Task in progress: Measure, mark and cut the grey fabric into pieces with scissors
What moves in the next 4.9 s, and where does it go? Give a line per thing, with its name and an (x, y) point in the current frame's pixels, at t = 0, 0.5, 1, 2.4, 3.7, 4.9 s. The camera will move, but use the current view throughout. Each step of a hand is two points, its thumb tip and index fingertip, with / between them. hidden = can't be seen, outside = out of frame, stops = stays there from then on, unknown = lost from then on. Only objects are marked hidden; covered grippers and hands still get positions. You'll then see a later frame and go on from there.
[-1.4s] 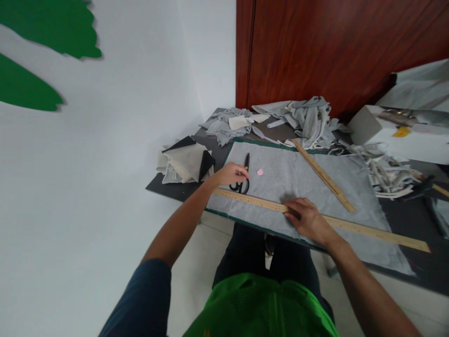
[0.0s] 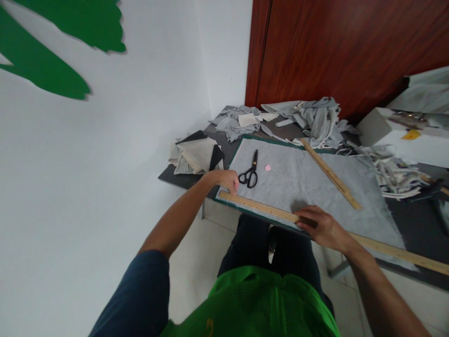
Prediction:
long wooden ruler: (314, 224) (314, 226) (316, 226) (301, 220) (315, 226) (317, 227)
right hand: (299, 221)/(293, 217) (297, 222)/(293, 219) (298, 222)/(294, 217) (330, 200)/(324, 199) (305, 226)/(302, 223) (306, 225)/(304, 224)

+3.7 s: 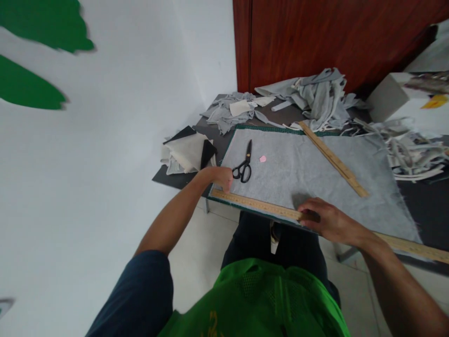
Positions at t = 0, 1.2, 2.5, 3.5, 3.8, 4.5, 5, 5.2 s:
long wooden ruler: (312, 220) (314, 221) (304, 212) (312, 212) (311, 213) (301, 219) (291, 217) (287, 217)
left hand: (225, 193)/(227, 191) (226, 194)/(227, 191) (236, 181)/(236, 181) (286, 203)/(279, 202) (286, 204)/(281, 203) (284, 206)/(281, 208) (233, 182)/(234, 181) (226, 185)/(225, 183)
right hand: (301, 220)/(299, 216) (302, 219)/(301, 217) (322, 207)/(318, 212) (395, 216)/(392, 220) (390, 219)/(387, 224) (304, 205)/(302, 206) (288, 205)/(286, 203) (282, 209)/(279, 202)

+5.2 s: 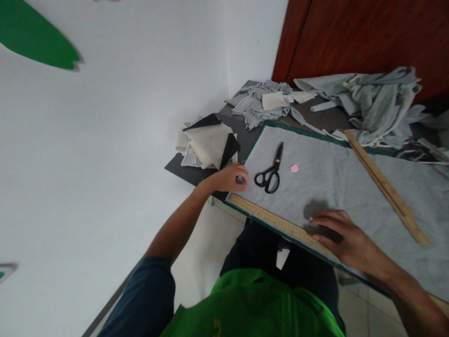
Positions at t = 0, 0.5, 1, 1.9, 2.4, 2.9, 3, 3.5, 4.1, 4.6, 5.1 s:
long wooden ruler: (319, 246) (318, 243) (320, 245) (320, 245) (325, 247) (329, 248) (328, 247) (331, 240) (364, 224) (356, 231) (356, 231)
left hand: (248, 190)/(247, 188) (243, 197)/(245, 190) (243, 197)/(244, 190) (240, 196)/(241, 188) (239, 195)/(241, 187) (237, 193)/(241, 187) (238, 194)/(241, 188) (244, 188)/(242, 188) (248, 180)/(250, 184) (257, 185)/(258, 189) (257, 178)/(258, 181)
right hand: (313, 235)/(309, 224) (310, 235)/(306, 222) (310, 234)/(306, 222) (305, 232)/(302, 221) (306, 230)/(303, 220) (314, 243)/(312, 238) (315, 243)/(312, 239) (322, 239)/(314, 235) (344, 217)/(332, 215) (384, 182)/(385, 183) (380, 183)/(379, 186)

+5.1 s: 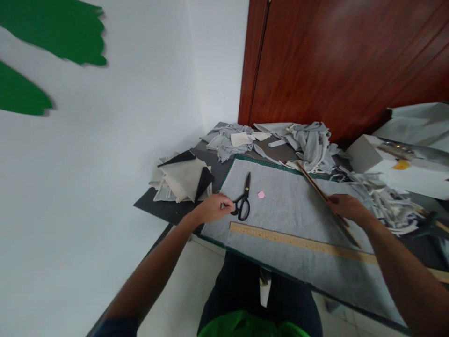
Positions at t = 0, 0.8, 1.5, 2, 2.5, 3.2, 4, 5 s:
long wooden ruler: (324, 248) (324, 248) (319, 247) (310, 206) (270, 214) (224, 222) (217, 240) (218, 231)
short wooden ruler: (323, 197) (271, 183) (310, 190) stops
pink tailor's chalk: (231, 205) (232, 180) (230, 186) (226, 184) (226, 186) (227, 188) hidden hidden
left hand: (231, 209)/(233, 212) (233, 182)/(236, 179) (231, 190)/(233, 187) (226, 186)/(230, 187) (237, 182)/(240, 186) (232, 198)/(233, 189) (226, 201)/(229, 195) (221, 203)/(231, 197)
right hand: (327, 203)/(328, 205) (272, 191)/(275, 190) (298, 241)/(295, 236) (296, 204)/(293, 205) unknown

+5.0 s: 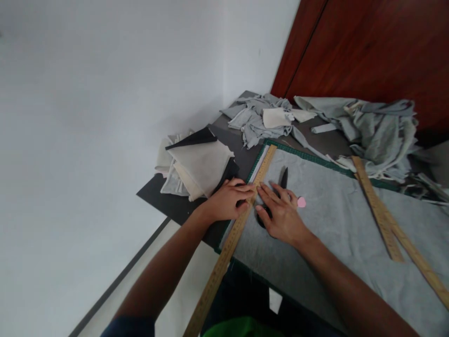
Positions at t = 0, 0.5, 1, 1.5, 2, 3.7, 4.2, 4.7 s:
long wooden ruler: (235, 232) (240, 216) (240, 215) (238, 219) (239, 222) (229, 226) (295, 222) (388, 252)
left hand: (246, 204)/(258, 198) (242, 204)/(257, 195) (242, 203)/(256, 194) (243, 203)/(255, 195) (244, 203)/(256, 195) (258, 180)/(252, 182) (297, 152)/(294, 151) (302, 192)/(294, 199)
right hand: (259, 207)/(255, 188) (257, 207)/(253, 186) (257, 207)/(253, 186) (257, 206)/(253, 186) (257, 207)/(254, 187) (328, 234)/(315, 222) (328, 226)/(305, 226) (358, 237)/(346, 223)

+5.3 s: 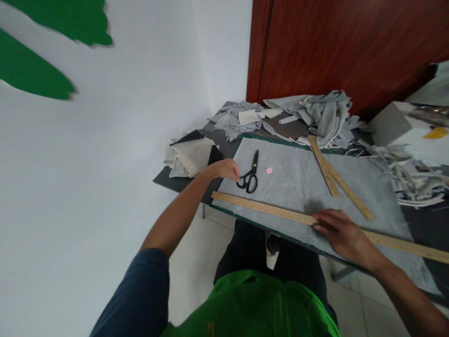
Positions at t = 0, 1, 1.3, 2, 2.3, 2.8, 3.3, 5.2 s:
long wooden ruler: (319, 223) (315, 235) (315, 236) (313, 235) (312, 235) (311, 237) (311, 238) (301, 227)
left hand: (237, 181)/(238, 180) (225, 201)/(232, 192) stops
right hand: (317, 225)/(311, 220) (317, 238)/(311, 231) (316, 239)/(310, 232) (316, 240)/(310, 232) (316, 241)/(311, 233) (317, 242)/(312, 236) (316, 243)/(311, 235) (370, 262)/(372, 259)

